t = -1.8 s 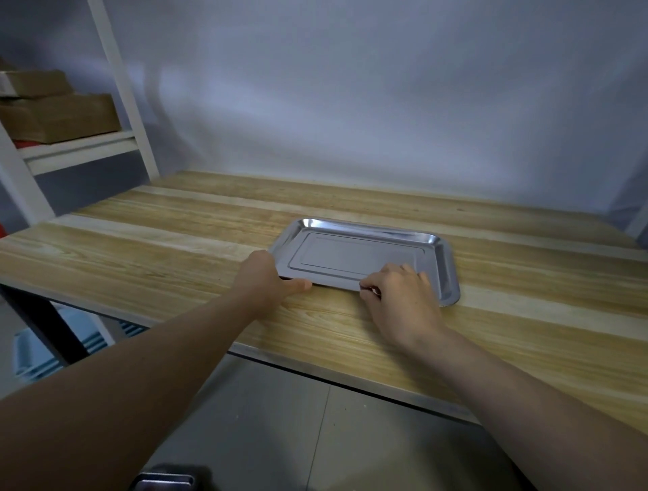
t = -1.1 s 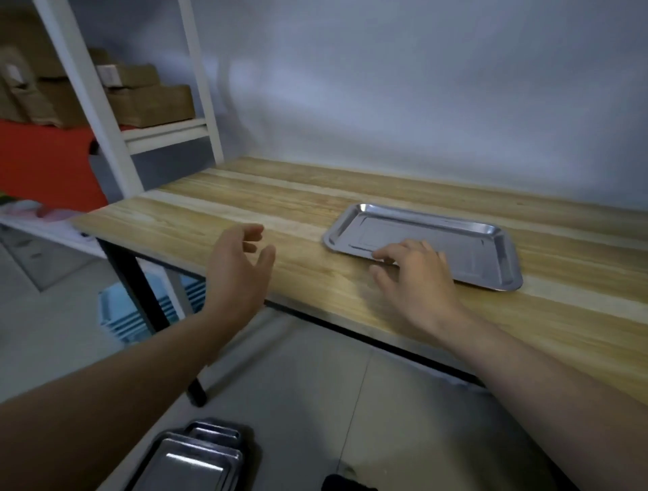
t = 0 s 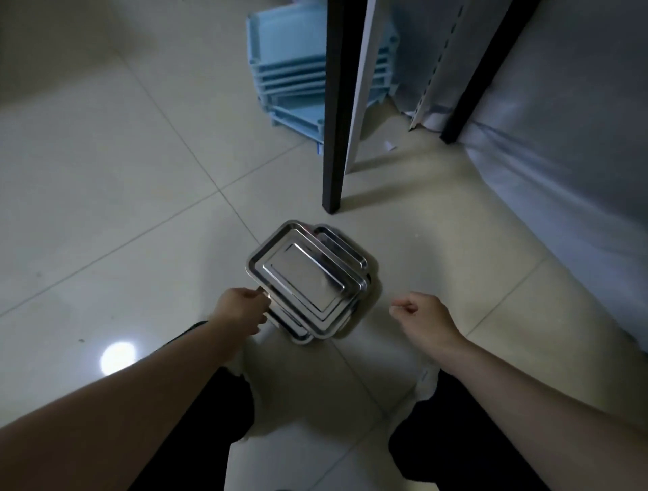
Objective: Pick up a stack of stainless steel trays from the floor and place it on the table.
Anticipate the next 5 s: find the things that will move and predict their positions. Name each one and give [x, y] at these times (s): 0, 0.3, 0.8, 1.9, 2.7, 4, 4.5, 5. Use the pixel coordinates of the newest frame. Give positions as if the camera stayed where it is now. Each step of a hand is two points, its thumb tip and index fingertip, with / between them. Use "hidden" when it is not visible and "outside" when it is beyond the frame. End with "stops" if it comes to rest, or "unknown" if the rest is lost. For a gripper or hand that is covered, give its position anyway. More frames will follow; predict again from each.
stainless steel tray: [307, 277] [307, 277] [302, 274] [306, 262] [440, 156] hidden hidden hidden
left hand: [266, 298]/[271, 305] [267, 307]/[273, 312] [280, 306]/[283, 312] [263, 285]/[274, 287] [129, 136]/[169, 178] unknown
right hand: [392, 308]/[387, 306] [367, 315]/[364, 319] [349, 280]/[356, 266] [356, 261]/[357, 261] outside unknown

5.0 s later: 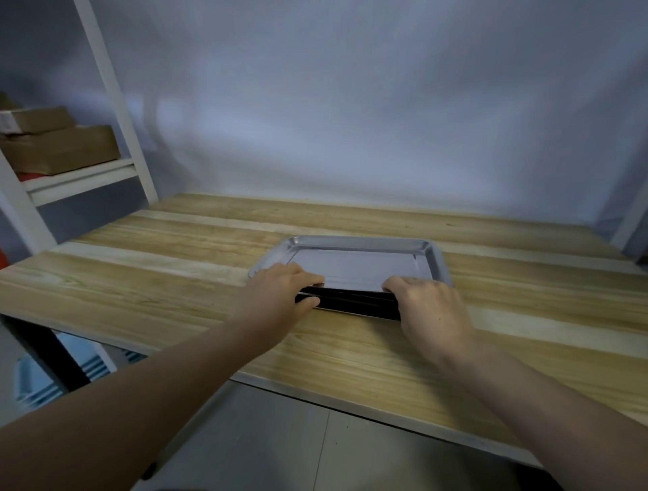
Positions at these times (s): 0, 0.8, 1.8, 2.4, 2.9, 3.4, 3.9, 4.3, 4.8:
stainless steel tray: [351, 266] [351, 277] [341, 299] stops
left hand: [318, 292]/[323, 274] [305, 296]/[314, 301] [134, 327]/[129, 316] outside outside outside outside outside outside
right hand: [414, 301]/[388, 289] [374, 309]/[371, 312] [268, 331]/[267, 311] outside outside outside outside outside outside

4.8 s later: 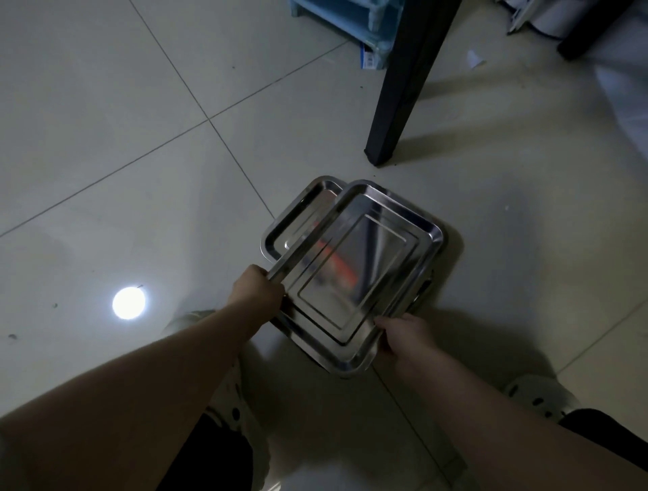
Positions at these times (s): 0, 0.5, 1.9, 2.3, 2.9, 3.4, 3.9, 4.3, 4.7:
stainless steel tray: [354, 275] [389, 242] hidden hidden hidden hidden hidden hidden hidden
left hand: [276, 282]/[271, 279] [289, 217]/[293, 234] unknown
right hand: [374, 319]/[376, 318] [460, 305]/[450, 299] unknown

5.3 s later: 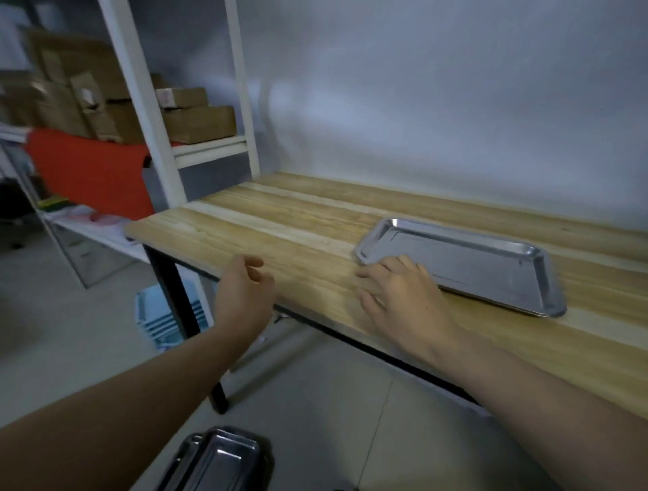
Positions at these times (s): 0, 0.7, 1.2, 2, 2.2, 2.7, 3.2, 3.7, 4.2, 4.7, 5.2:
stainless steel tray: [223, 467] [223, 467] [223, 467] [208, 490] [211, 489] [209, 480] [195, 429] [158, 390] [144, 323] [312, 243] [384, 240]
left hand: [266, 267]/[262, 259] [118, 463]/[120, 460] outside outside outside outside [157, 424]/[160, 439] [95, 405]/[107, 423] [61, 352]/[81, 373] [273, 273]/[283, 272] [367, 274]/[360, 272]
right hand: [357, 285]/[354, 267] [216, 419]/[211, 415] [233, 480]/[231, 483] outside outside [232, 485]/[230, 485] [231, 425]/[227, 431] [220, 400]/[210, 402] [221, 342]/[220, 304] [310, 296]/[320, 248] [400, 298]/[410, 250]

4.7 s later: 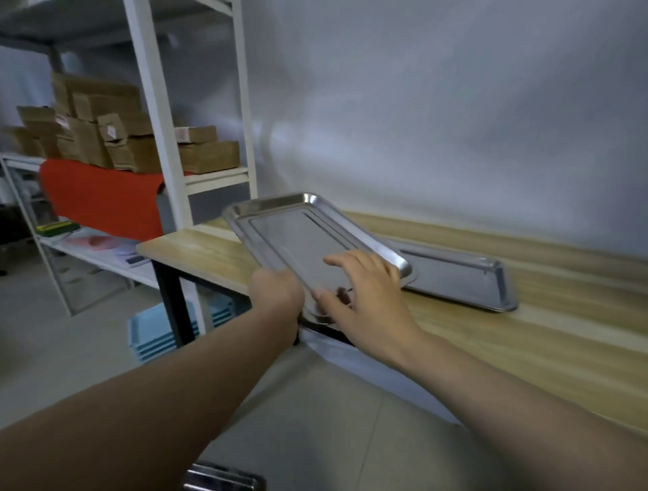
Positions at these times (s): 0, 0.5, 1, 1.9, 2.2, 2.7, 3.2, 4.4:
stainless steel tray: [312, 250] [371, 248] [416, 239] [434, 254] [434, 255] [437, 263] [433, 267] hidden
left hand: [281, 274]/[288, 276] [356, 276]/[350, 277] [420, 264]/[411, 266] [389, 257]/[408, 257] [394, 262]/[409, 262] [410, 276]/[406, 267] [367, 267]/[366, 259] outside
right hand: [314, 284]/[321, 250] [381, 286]/[388, 253] [440, 292]/[425, 265] [487, 289]/[461, 274] [478, 291]/[445, 266] [456, 289]/[448, 287] [428, 289]/[418, 269] [236, 466]/[235, 462]

